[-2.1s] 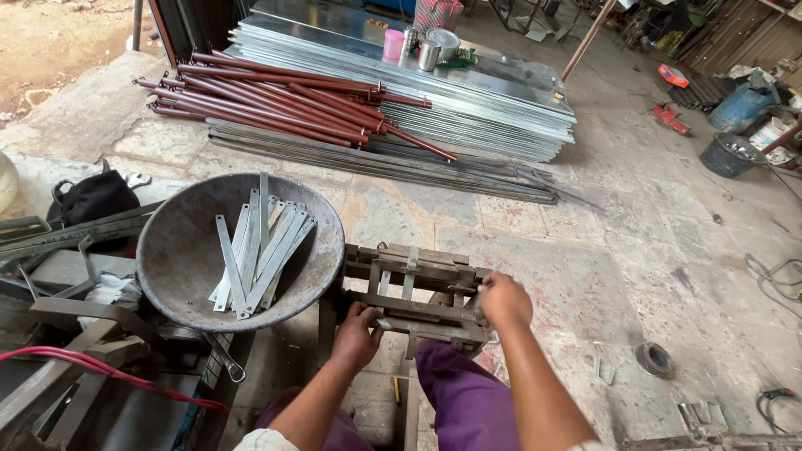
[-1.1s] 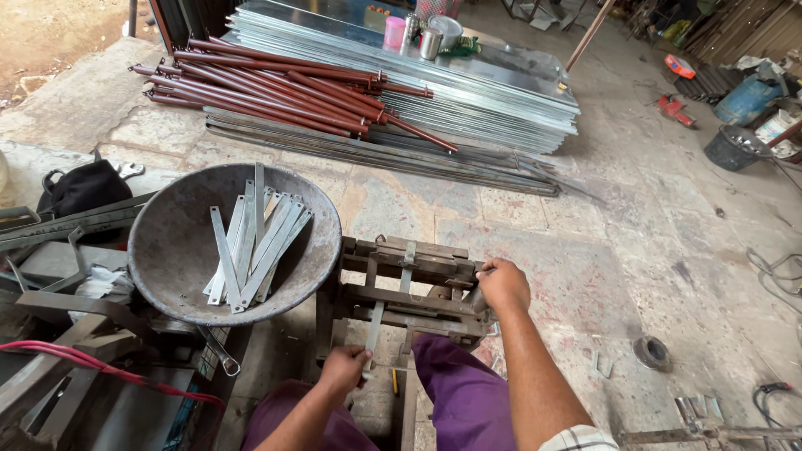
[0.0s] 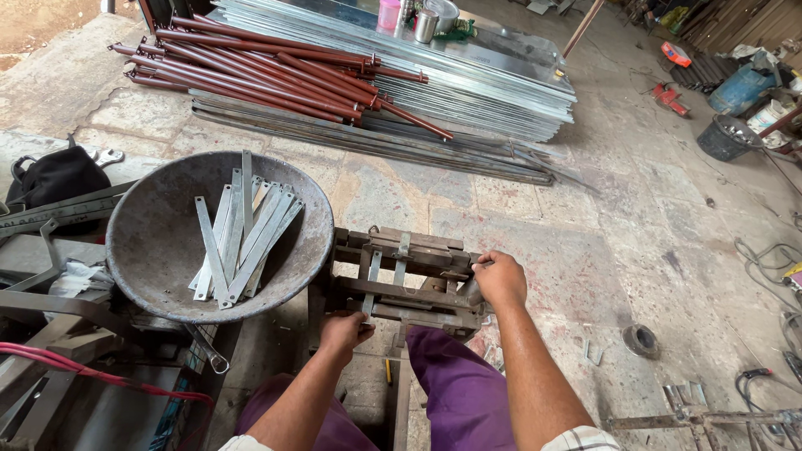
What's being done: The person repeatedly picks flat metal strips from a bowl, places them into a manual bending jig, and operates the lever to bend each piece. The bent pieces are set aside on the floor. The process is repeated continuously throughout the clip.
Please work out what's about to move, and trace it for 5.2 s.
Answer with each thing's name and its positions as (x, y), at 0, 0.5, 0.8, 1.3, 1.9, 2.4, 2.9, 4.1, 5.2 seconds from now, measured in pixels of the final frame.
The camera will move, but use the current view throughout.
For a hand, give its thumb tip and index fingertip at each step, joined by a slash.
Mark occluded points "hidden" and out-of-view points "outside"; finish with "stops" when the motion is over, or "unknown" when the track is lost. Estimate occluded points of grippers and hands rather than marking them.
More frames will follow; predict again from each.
flat metal strip with holes: hidden hidden hidden hidden hidden hidden (339, 271) (366, 307) (346, 314)
bending jig lever: (472, 288) (474, 290) (475, 319) (474, 294) (472, 289) (471, 294) (473, 287) (467, 290) (464, 290)
left hand: (365, 314)/(366, 316) (364, 314)/(366, 316) (353, 313)/(353, 315) (372, 314)/(369, 311) (469, 395)/(478, 364) (255, 267)/(251, 263) (329, 308)/(334, 303) (364, 324)/(363, 316) (345, 334)/(342, 324)
right hand: (474, 268)/(478, 266) (471, 289)/(474, 285) (463, 344)/(471, 325) (472, 278)/(480, 276) (470, 269)/(477, 268) (468, 271)/(473, 272) (472, 264)/(479, 264) (468, 275)/(471, 276) (474, 290)/(468, 279)

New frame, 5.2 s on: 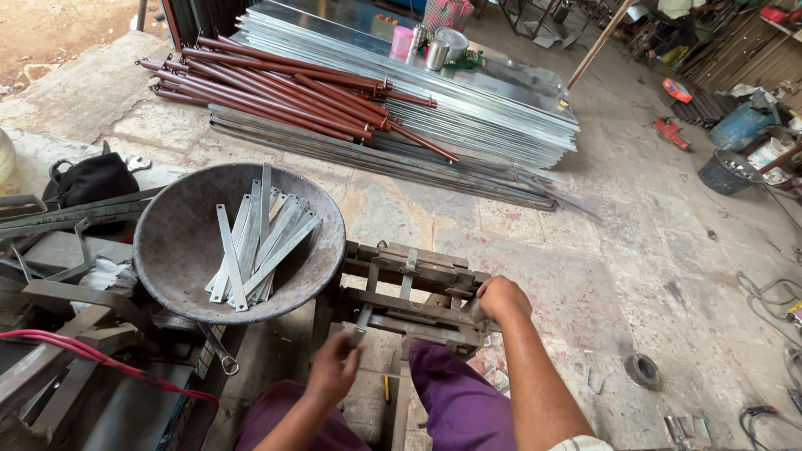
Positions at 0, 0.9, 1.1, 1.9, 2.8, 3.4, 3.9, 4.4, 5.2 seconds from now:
flat metal strip with holes: (360, 326) (380, 303) (382, 297) (383, 304) (384, 325) (457, 340) (621, 374) stops
flat metal strip with holes: hidden hidden hidden hidden hidden hidden (325, 216) (297, 210) (383, 301)
flat metal strip with holes: hidden hidden hidden hidden hidden hidden (342, 213) (277, 250) (277, 250)
bending jig lever: (475, 308) (477, 310) (478, 309) (479, 350) (472, 306) (478, 306) (480, 312) (481, 312) (484, 306)
left hand: (357, 346)/(355, 336) (372, 329)/(374, 333) (374, 324)/(375, 329) (363, 328)/(363, 327) (377, 346)/(374, 348) (341, 282)/(353, 272) (302, 250)/(300, 247) (299, 253)/(301, 253) (381, 323)/(383, 338)
right hand: (484, 309)/(479, 297) (484, 299)/(484, 291) (484, 296)/(484, 291) (461, 372)/(463, 365) (474, 291)/(474, 279) (482, 286)/(482, 276) (486, 288)/(487, 280) (487, 289)/(489, 281) (488, 283)/(491, 278)

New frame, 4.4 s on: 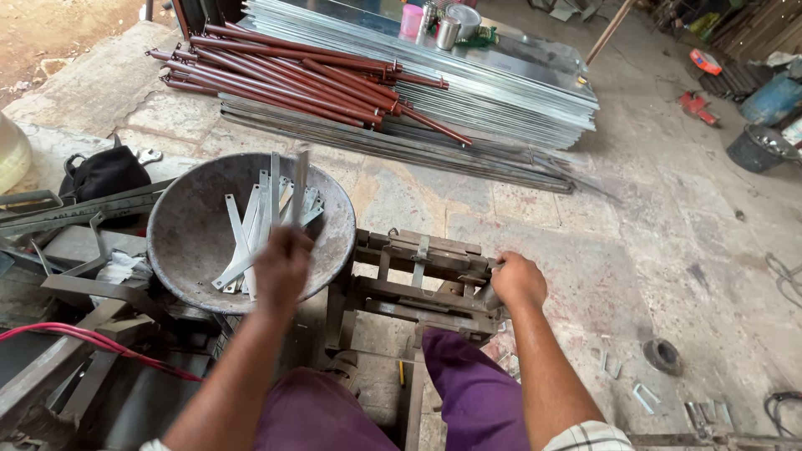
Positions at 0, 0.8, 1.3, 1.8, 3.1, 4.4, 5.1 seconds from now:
flat metal strip with holes: (298, 195) (391, 284) (388, 300) (388, 320) (389, 316) (390, 278) (394, 284)
bending jig lever: (491, 294) (494, 289) (489, 289) (494, 329) (492, 281) (488, 280) (497, 306)
left hand: (302, 239)/(304, 239) (390, 307)/(392, 321) (390, 306)/(392, 318) (373, 316)/(370, 305) (386, 336)/(387, 343) (384, 301)/(383, 305) (386, 323)/(384, 303)
right hand: (497, 272)/(499, 263) (498, 265)/(501, 260) (487, 288)/(493, 279) (484, 351)/(481, 345) (500, 259)/(501, 252) (487, 276)/(491, 268) (497, 313)/(501, 310)

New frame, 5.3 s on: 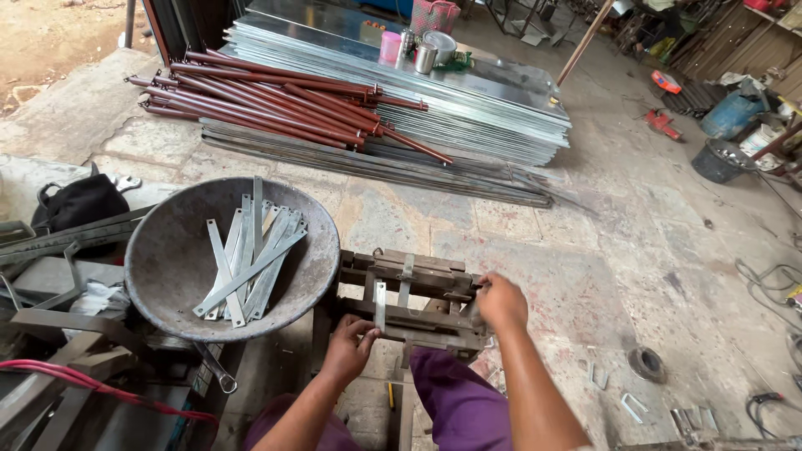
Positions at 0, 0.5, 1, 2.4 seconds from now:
flat metal strip with holes: (380, 307) (478, 366) hidden hidden
flat metal strip with holes: (251, 272) (251, 272) (277, 241) (373, 310)
left hand: (380, 332)/(377, 327) (457, 391)/(456, 377) (270, 270)/(266, 246) (368, 333)/(373, 335)

